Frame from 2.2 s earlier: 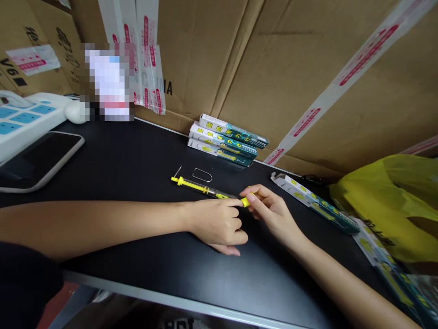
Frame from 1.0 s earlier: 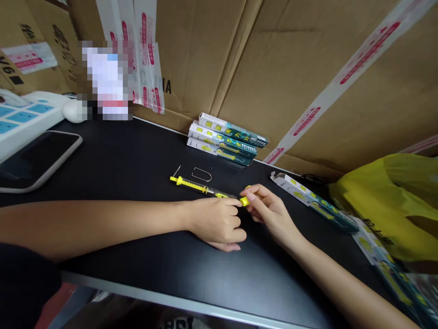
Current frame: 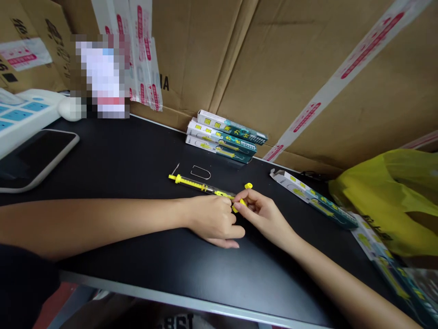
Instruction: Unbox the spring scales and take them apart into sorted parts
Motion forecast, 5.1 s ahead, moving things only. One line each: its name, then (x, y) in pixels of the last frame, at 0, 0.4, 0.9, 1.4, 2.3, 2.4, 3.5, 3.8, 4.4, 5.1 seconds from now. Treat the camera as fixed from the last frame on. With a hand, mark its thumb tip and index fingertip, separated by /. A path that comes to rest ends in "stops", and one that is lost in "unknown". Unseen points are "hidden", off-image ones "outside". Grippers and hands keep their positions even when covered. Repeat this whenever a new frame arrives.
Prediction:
yellow cylindrical end cap: (239, 205) (272, 186) (261, 184) stops
clear plastic tube: (207, 189) (207, 186) (210, 186) (233, 194) (228, 192) (228, 192) (236, 197) (236, 199) (239, 197) (266, 194)
yellow scale rod with spring: (190, 183) (189, 181) (190, 182) (184, 180) (182, 181) (182, 180) (211, 192) (212, 193) (210, 191) (209, 192)
flat yellow threaded stem: (222, 194) (225, 193) (229, 194) (233, 196) (228, 195) (228, 195) (245, 201) (245, 202) (243, 199) (255, 196)
left hand: (238, 244)/(226, 230) (233, 217)/(227, 209) (229, 208)/(229, 209) (227, 198)/(229, 196) (222, 195)/(221, 191) (223, 195)/(222, 191) (217, 196)/(213, 192) (216, 199)/(210, 195) (210, 195)/(211, 191) (212, 198)/(211, 193)
right hand: (235, 204)/(234, 205) (262, 188)/(266, 182) (260, 190)/(258, 175) (244, 209)/(238, 207) (257, 200)/(252, 200) (258, 199)/(252, 199) (246, 204)/(244, 200) (247, 206)/(243, 202) (252, 202)/(248, 201) (283, 194)/(276, 191)

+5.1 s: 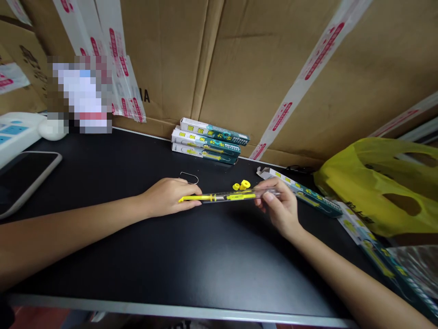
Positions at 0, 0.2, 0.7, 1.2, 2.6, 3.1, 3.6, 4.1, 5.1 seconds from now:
clear plastic tube: (244, 195) (258, 189) (298, 174) (256, 168) (219, 171) stops
yellow scale rod with spring: (196, 197) (197, 196) (199, 198) (196, 200) (202, 203) (205, 196) (206, 196) (205, 208) (208, 212)
flat yellow threaded stem: (240, 196) (239, 194) (225, 201) (225, 198) (225, 207) (230, 205) (235, 204) (234, 212) (225, 213)
left hand: (199, 203)/(199, 198) (198, 199)/(194, 201) (198, 200)/(193, 202) (197, 203)/(200, 199) (201, 203)/(201, 203) (200, 200)/(200, 196) (200, 199)/(199, 198) (211, 217)/(211, 204) (212, 215)/(210, 214)
right hand: (263, 193)/(258, 190) (283, 182)/(278, 183) (326, 165)/(321, 167) (273, 173)/(278, 170) (221, 213)/(217, 205) (232, 201)/(232, 202) (229, 206)/(230, 201) (227, 212)/(226, 212) (225, 217)/(221, 216)

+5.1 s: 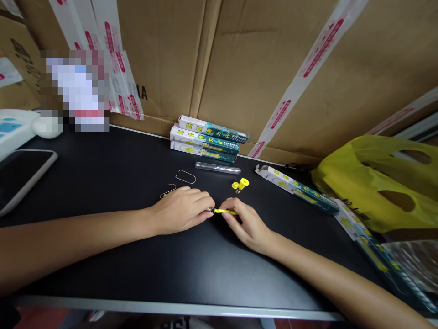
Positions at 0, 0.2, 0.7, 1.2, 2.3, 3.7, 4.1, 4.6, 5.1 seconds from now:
yellow scale rod with spring: (207, 210) (208, 210) (206, 210) hidden (202, 208) (220, 209) (209, 205) (212, 207) (211, 214)
flat yellow threaded stem: (224, 211) (225, 211) (226, 211) (219, 216) (246, 190) (251, 191) stops
metal wire hook: (168, 189) (168, 189) (168, 189) (164, 189) (163, 189) hidden hidden (226, 205) (224, 211)
left hand: (212, 213)/(209, 212) (212, 213)/(210, 212) (209, 212)/(209, 212) (210, 211)/(208, 213) (209, 212)/(213, 210) (202, 232)/(206, 234) (207, 208)/(214, 205) (206, 215)/(212, 206) (209, 215)/(213, 209)
right hand: (224, 214)/(221, 214) (224, 213)/(222, 214) (225, 213)/(223, 214) (221, 216)/(221, 226) (248, 190)/(250, 200) (224, 208)/(226, 212) (224, 209)/(235, 219) (233, 199)/(233, 207) (220, 217)/(223, 222)

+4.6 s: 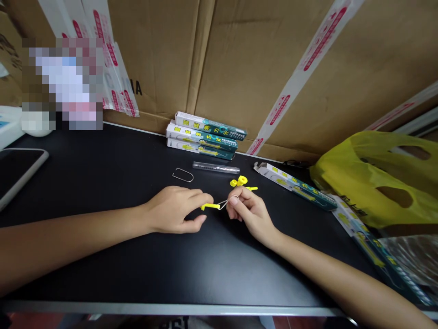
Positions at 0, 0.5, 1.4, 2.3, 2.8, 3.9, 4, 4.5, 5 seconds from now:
yellow scale rod with spring: (210, 206) (208, 213) (212, 221) (214, 216) stops
metal wire hook: (224, 204) (222, 210) (224, 215) (224, 208) stops
left hand: (204, 214)/(210, 205) (207, 214)/(211, 208) (206, 219)/(227, 203) (209, 217)/(220, 202) (210, 213)/(214, 204) (209, 212)/(202, 213) stops
right hand: (231, 197)/(231, 206) (218, 216)/(221, 221) (213, 227)/(220, 238) (212, 222)/(215, 243) (213, 220)/(220, 243) (212, 218)/(221, 239) (212, 218)/(221, 240) (212, 219)/(221, 239) (212, 218)/(218, 242)

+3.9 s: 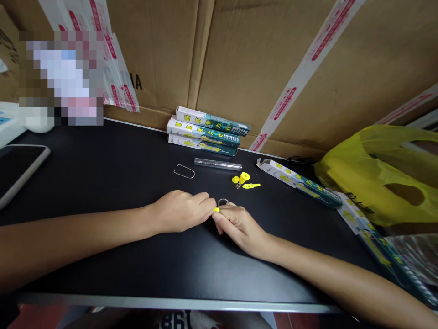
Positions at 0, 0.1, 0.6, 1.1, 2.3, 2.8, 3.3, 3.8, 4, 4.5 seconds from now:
yellow scale rod with spring: (216, 209) (217, 209) (217, 211) (217, 210) (216, 209) (217, 209) (214, 198) (214, 213) (214, 211) (214, 209)
metal wire hook: (223, 202) (224, 201) (223, 204) (225, 203) (222, 203) (222, 202) (232, 195) (190, 166) (187, 170) (187, 169)
left hand: (211, 209)/(204, 210) (210, 208)/(203, 209) (210, 209)/(203, 210) (208, 206)/(202, 211) (206, 205)/(201, 209) (207, 206)/(202, 210) (207, 200)/(204, 201) (199, 216)/(205, 212) (197, 214)/(205, 211) (196, 212)/(205, 208)
right hand: (214, 214)/(223, 236) (213, 214)/(223, 237) (213, 216)/(223, 236) (213, 215)/(219, 239) (212, 214)/(223, 232) (213, 214)/(224, 233) (219, 206)/(230, 224) (186, 178)/(200, 185) stops

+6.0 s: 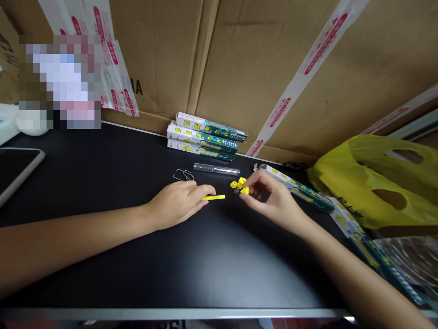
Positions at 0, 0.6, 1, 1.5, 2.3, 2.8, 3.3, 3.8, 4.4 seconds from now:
yellow scale rod with spring: (213, 197) (214, 204) (215, 209) (228, 199) (210, 167) (213, 172) stops
white and teal spring scale box: (211, 127) (211, 127) (211, 127) (211, 127) (211, 127) (209, 126) (208, 126) (214, 117) (238, 219)
left hand: (206, 200)/(211, 194) (209, 207)/(208, 204) (211, 213)/(208, 210) (209, 207)/(217, 204) (209, 211)/(212, 212) (207, 213)/(210, 213) (207, 213)/(209, 214) (206, 217)/(209, 216) (201, 204)/(210, 198)
right hand: (241, 195)/(246, 191) (248, 201)/(251, 197) (241, 206)/(242, 201) (236, 201)/(235, 199) (224, 170)/(228, 168) (216, 138)/(217, 125) (212, 133)/(211, 123) (231, 132)/(227, 114) (252, 228)/(234, 211)

